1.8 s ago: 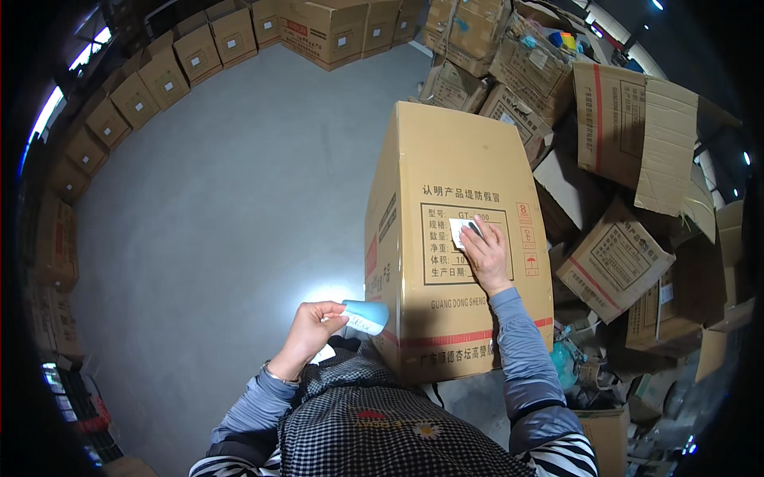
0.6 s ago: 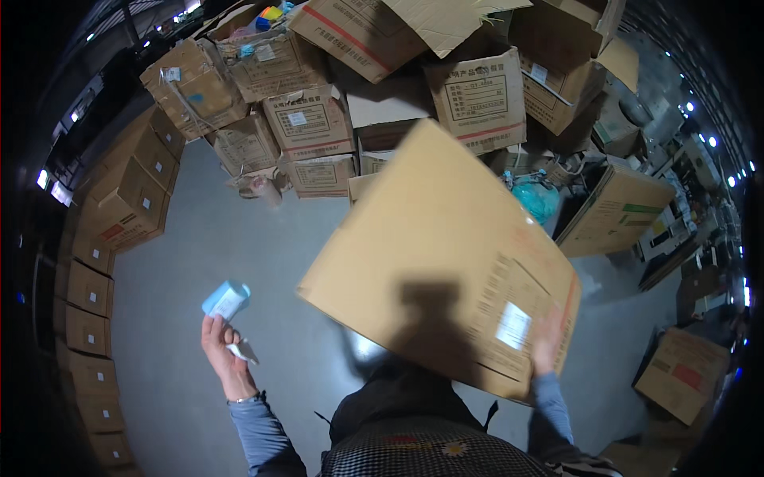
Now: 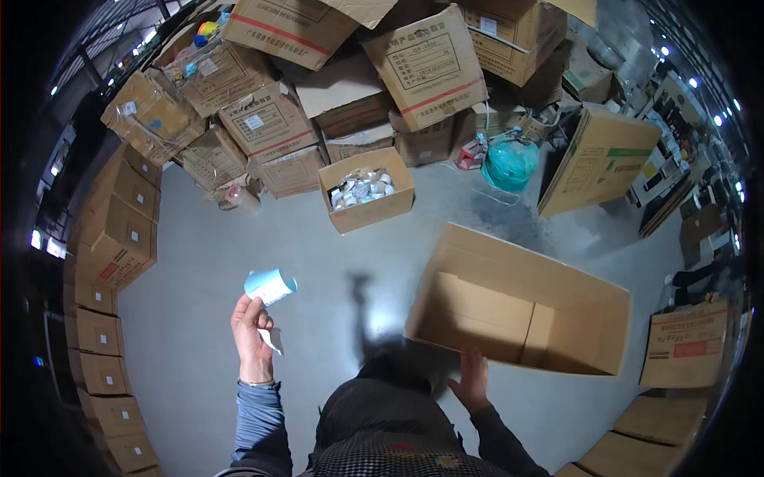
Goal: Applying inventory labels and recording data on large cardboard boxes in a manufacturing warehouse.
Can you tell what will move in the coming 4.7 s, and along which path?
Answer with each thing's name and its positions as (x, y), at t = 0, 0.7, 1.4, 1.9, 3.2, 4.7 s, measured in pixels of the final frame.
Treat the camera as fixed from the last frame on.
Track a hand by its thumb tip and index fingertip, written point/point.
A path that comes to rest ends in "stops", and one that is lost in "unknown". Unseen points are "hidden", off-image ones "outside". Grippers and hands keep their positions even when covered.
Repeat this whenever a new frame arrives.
large cardboard box with red stripe: (519, 304) (606, 321) (660, 343) stops
blue label backing sheet: (270, 285) (480, 278) (619, 335) (665, 330) (654, 344) (656, 343)
old white label: hidden (606, 313) (606, 313) (686, 322) stops
white inventory label: (273, 291) (483, 281) (616, 340) (661, 336) hidden hidden
left hand: (254, 300)/(254, 294) (461, 284)/(465, 276) (613, 330)/(615, 327) (661, 320)/(662, 320) (651, 334)/(652, 337) (654, 335)/(654, 333)
right hand: (448, 381)/(463, 354) (707, 395)/(708, 393) (629, 392)/(634, 392) (663, 341)/(668, 344) (660, 341)/(665, 343) (662, 330)/(667, 324)

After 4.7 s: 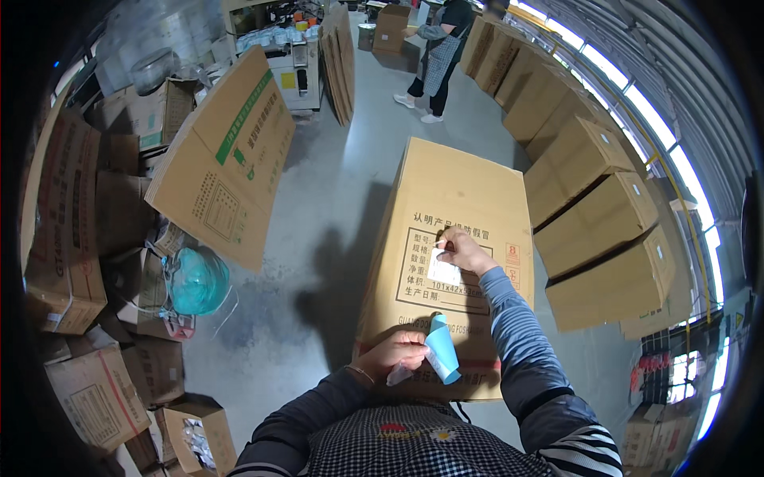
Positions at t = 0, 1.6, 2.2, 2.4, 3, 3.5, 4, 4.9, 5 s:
blue label backing sheet: (442, 351) (433, 267) (418, 256) (430, 271) (480, 280) (450, 308) (452, 309) (447, 303) (443, 302)
old white label: (445, 266) (470, 318) (403, 303) (411, 310) (388, 331) hidden hidden hidden hidden
white inventory label: hidden (444, 266) (456, 270) (460, 271) (473, 276) (446, 312) (439, 315) (447, 309) (448, 308)
left hand: (427, 348)/(424, 353) (431, 293)/(434, 273) (407, 282)/(410, 270) (409, 290)/(411, 274) (409, 300)/(418, 301) (427, 287)/(423, 310) (439, 298)/(420, 325) (430, 302)/(419, 327) (428, 298)/(419, 321)
right hand: (444, 259)/(441, 246) (479, 318)/(490, 295) (423, 336)/(477, 291) (470, 309)/(498, 278) (495, 284)/(498, 279) (463, 329)/(467, 321) (460, 322)/(465, 308) (451, 330)/(449, 325) (451, 334)/(449, 330)

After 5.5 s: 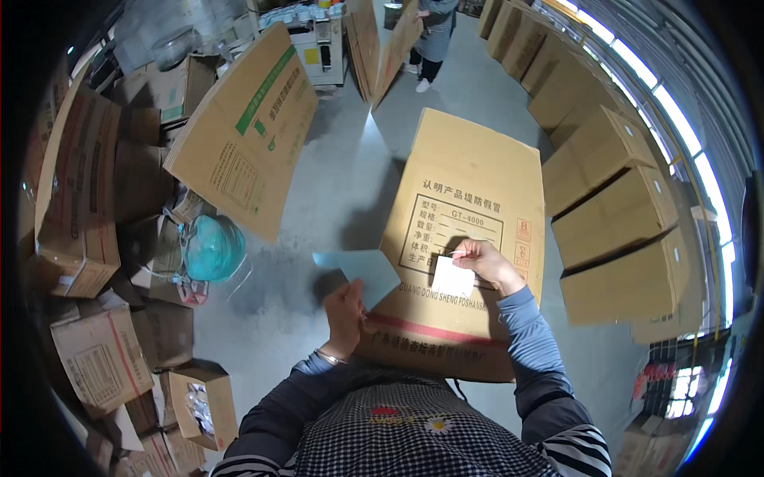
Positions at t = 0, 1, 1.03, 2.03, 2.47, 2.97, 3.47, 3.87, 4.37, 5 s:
large cardboard box with red stripe: (460, 244) (460, 244) (460, 244) (460, 244) (460, 244) (456, 247) (460, 258) (566, 324) (621, 394) (650, 369)
blue label backing sheet: (362, 274) (367, 288) (366, 288) (370, 290) (379, 291) (334, 274) (344, 277) (511, 306) (616, 362) (659, 338)
white inventory label: (454, 278) (450, 232) (450, 232) (451, 236) (446, 233) stops
left hand: (357, 281)/(361, 298) (366, 297)/(367, 311) (366, 297)/(367, 312) (373, 299)/(373, 309) (363, 300)/(359, 304) (315, 277)/(318, 267) (344, 294)/(352, 285) (501, 315)/(504, 320) (620, 361)/(616, 363) (660, 338)/(659, 339)
right hand: (455, 261)/(455, 256) (452, 229)/(457, 218) (451, 229)/(457, 218) (425, 260)/(439, 223) (451, 258)/(473, 235) (494, 267)/(504, 259) (524, 330)/(517, 326) (559, 417)/(558, 405) (597, 467)/(598, 462) (647, 426)/(645, 425)

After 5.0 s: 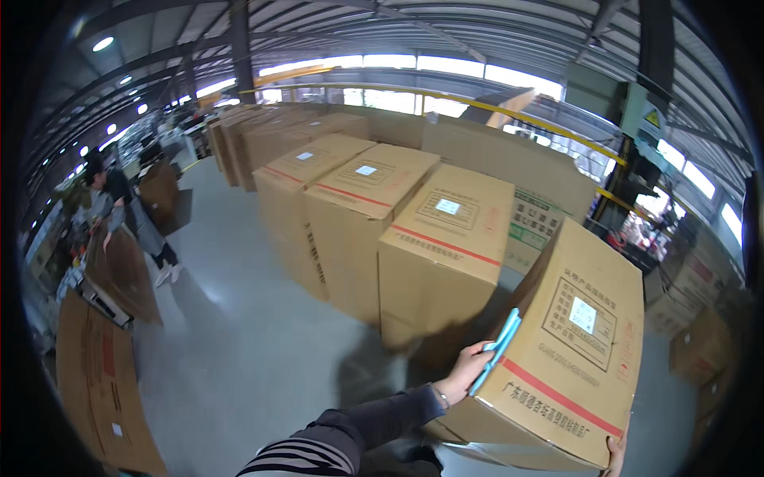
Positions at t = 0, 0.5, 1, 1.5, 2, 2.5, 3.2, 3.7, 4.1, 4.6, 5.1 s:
large cardboard box with red stripe: (555, 352) (539, 296) (556, 235) (556, 235) (556, 235) (556, 235) (556, 235) hidden hidden hidden hidden
blue label backing sheet: (498, 348) (467, 314) (360, 278) (321, 233) (296, 233) (291, 217) (313, 167) (262, 165) (246, 148) (236, 148) (214, 141)
large cardboard box with red stripe: (358, 227) (358, 227) (358, 227) (376, 204) (374, 203) (380, 205) (366, 172) (287, 127) hidden hidden hidden
large cardboard box with red stripe: (296, 209) (296, 209) (296, 209) (296, 209) (296, 209) (309, 172) (323, 134) (323, 134) hidden hidden hidden
left hand: (497, 350)/(503, 345) (461, 307)/(464, 302) (353, 270)/(358, 268) (314, 227)/(315, 227) (291, 221)/(292, 224) (295, 202)/(288, 205) (309, 163)/(314, 160) (259, 166)/(263, 166) (241, 149)/(237, 148) (233, 149)/(230, 150) (209, 139)/(207, 140)
right hand: (612, 430)/(614, 418) (592, 331)/(605, 331) (566, 313)/(575, 311) (378, 246)/(379, 219) (388, 219)/(396, 207) (408, 224)/(415, 229) (374, 171)/(380, 165) (252, 164)/(257, 154) (240, 155)/(241, 156) (229, 151)/(231, 152) (206, 143)/(202, 144)

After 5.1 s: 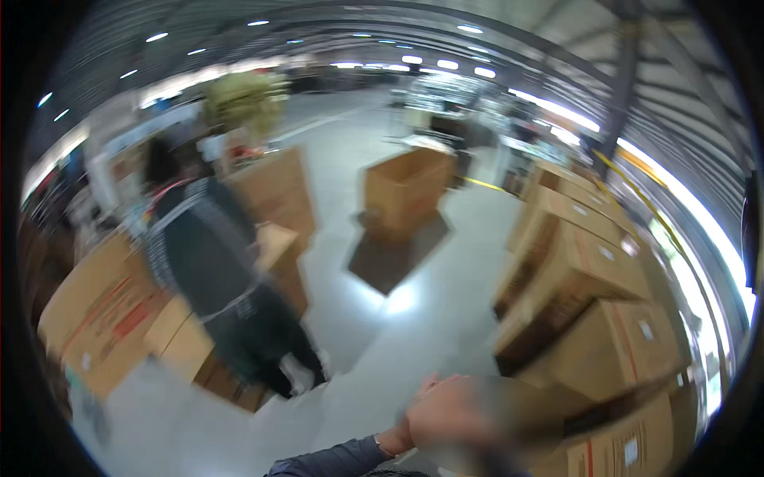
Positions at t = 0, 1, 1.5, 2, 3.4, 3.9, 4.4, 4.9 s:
blue label backing sheet: (501, 369) (489, 181) (512, 160) (506, 141) (548, 141) (571, 162) hidden hidden
left hand: (467, 421)/(471, 396) (488, 172)/(491, 175) (518, 163)/(518, 162) (510, 143)/(509, 142) (548, 141)/(547, 145) (555, 158)/(557, 159) (565, 151)/(570, 157) (554, 145)/(557, 152)
right hand: (453, 411)/(445, 389) (520, 179)/(511, 178) (520, 164)/(518, 163) (514, 139)/(508, 140) (547, 138)/(550, 137) (568, 162)/(573, 162) (595, 196)/(601, 195) (553, 153)/(555, 152)

